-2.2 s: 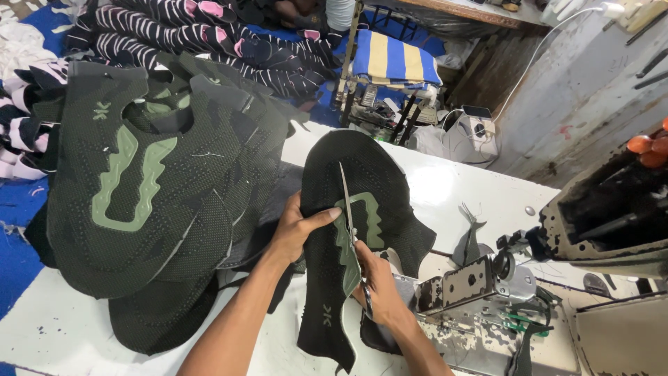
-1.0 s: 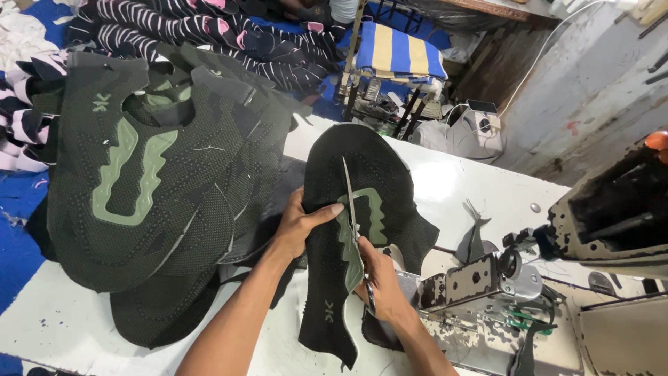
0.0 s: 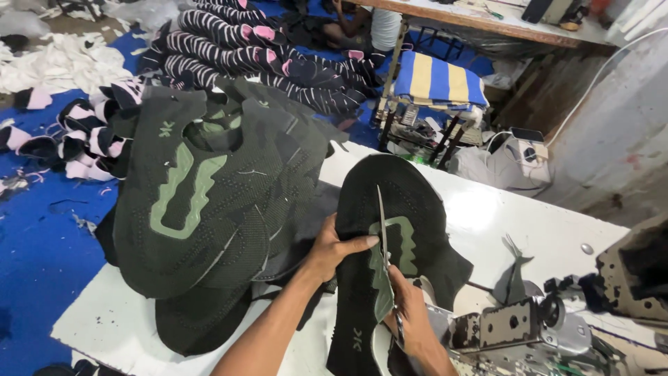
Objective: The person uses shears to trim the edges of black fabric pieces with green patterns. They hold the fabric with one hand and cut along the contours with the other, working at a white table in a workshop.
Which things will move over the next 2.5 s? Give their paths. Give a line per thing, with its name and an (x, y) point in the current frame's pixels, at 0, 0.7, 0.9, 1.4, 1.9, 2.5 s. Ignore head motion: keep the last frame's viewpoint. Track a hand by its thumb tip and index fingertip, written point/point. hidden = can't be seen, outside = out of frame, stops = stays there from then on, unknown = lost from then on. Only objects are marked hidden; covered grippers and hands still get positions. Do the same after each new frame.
left hand: (373, 242)/(373, 223) (372, 243)/(374, 220) (373, 243)/(374, 219) (373, 243)/(375, 218) (372, 243)/(372, 214) (360, 232)/(366, 211)

